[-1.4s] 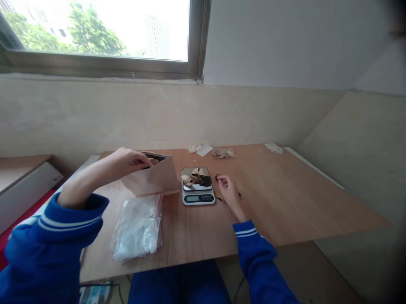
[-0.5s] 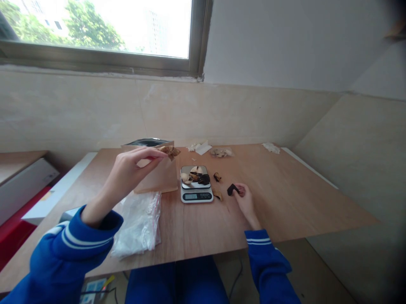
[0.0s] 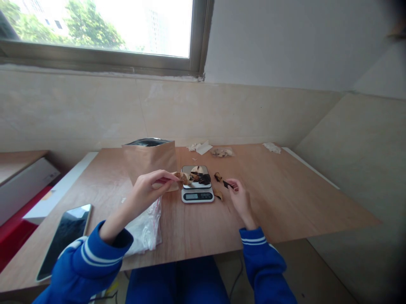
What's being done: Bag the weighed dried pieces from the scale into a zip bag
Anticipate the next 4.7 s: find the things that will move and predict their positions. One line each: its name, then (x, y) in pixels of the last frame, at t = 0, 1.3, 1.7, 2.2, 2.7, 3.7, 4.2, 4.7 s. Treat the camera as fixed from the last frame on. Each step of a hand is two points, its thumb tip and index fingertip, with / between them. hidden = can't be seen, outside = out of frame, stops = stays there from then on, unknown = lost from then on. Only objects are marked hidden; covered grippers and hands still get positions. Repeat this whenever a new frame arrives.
clear zip bag: hidden (142, 215) (143, 209) (178, 201) (181, 200) (177, 204) stops
tan dried peel piece: (181, 177) (228, 181) (227, 183) stops
dark dried peel piece: (227, 184) (225, 173) stops
bunch of dark dried peel: (204, 179) (204, 179) (204, 179) (204, 179) (207, 178) (179, 209) (177, 206) (177, 206)
left hand: (173, 181)/(177, 182) (154, 219)/(147, 218) (155, 215)/(152, 225) (162, 195)/(163, 204) (174, 196)/(175, 206) (171, 198)/(175, 206) stops
right hand: (229, 185)/(226, 182) (222, 177)/(221, 178) (223, 183)/(220, 183) (196, 196)/(198, 205) (204, 178)/(209, 176) (178, 199)/(173, 200) (184, 182)/(184, 176) (193, 180)/(192, 174)

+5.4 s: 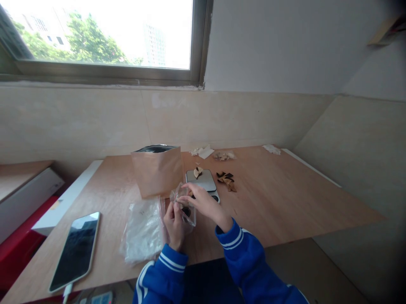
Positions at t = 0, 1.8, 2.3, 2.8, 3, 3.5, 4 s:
pale dried peel piece: (198, 171) (197, 170) (198, 171) (187, 179) (190, 186) (185, 196) (183, 198)
right hand: (181, 196)/(181, 190) (196, 178)/(194, 173) (200, 174)/(196, 172) (189, 182)/(190, 177) (189, 189)/(192, 189) (186, 192)/(184, 196) (190, 189)/(188, 187)

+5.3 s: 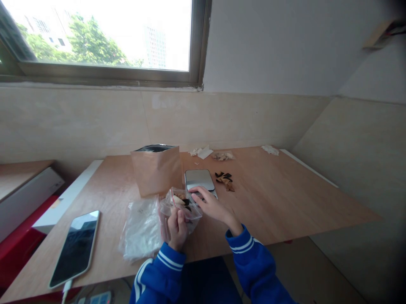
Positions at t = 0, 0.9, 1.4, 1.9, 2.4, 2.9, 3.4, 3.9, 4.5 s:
clear zip bag: (182, 209) (204, 208) (207, 208) (199, 206) (201, 209) stops
left hand: (182, 209)/(185, 215) (182, 195)/(190, 194) (200, 201)/(202, 199) (180, 192)/(183, 194) (182, 196)/(184, 198) (185, 198)/(186, 198) (185, 198)/(185, 199) (185, 200)/(185, 201) (188, 201)/(188, 200)
right hand: (194, 195)/(188, 194) (219, 196)/(206, 195) (218, 196)/(206, 188) (219, 193)/(209, 194) (219, 195)/(214, 195) (222, 195)/(218, 196) (222, 196)/(217, 196) (218, 197)/(216, 196) (215, 198)/(213, 197)

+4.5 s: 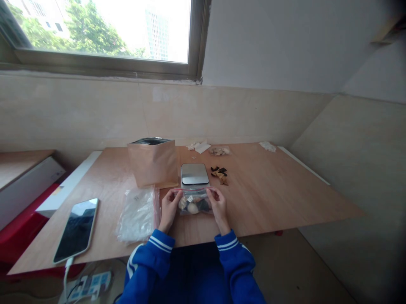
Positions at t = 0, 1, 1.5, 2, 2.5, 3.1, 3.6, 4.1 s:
clear zip bag: (194, 203) (193, 203) (193, 204) (193, 204) (193, 207) (194, 211) (192, 209) (193, 205)
left hand: (182, 192)/(182, 192) (182, 193)/(183, 193) (183, 194)/(184, 194) (183, 194)/(185, 195) (186, 195)/(187, 195) (188, 200)/(188, 201) (183, 199)/(185, 203) (177, 190)/(180, 200)
right hand: (208, 190)/(206, 190) (206, 191)/(205, 190) (204, 192)/(203, 192) (202, 193)/(202, 193) (200, 195)/(199, 197) (190, 195)/(188, 201) (198, 195)/(196, 202) (210, 194)/(206, 197)

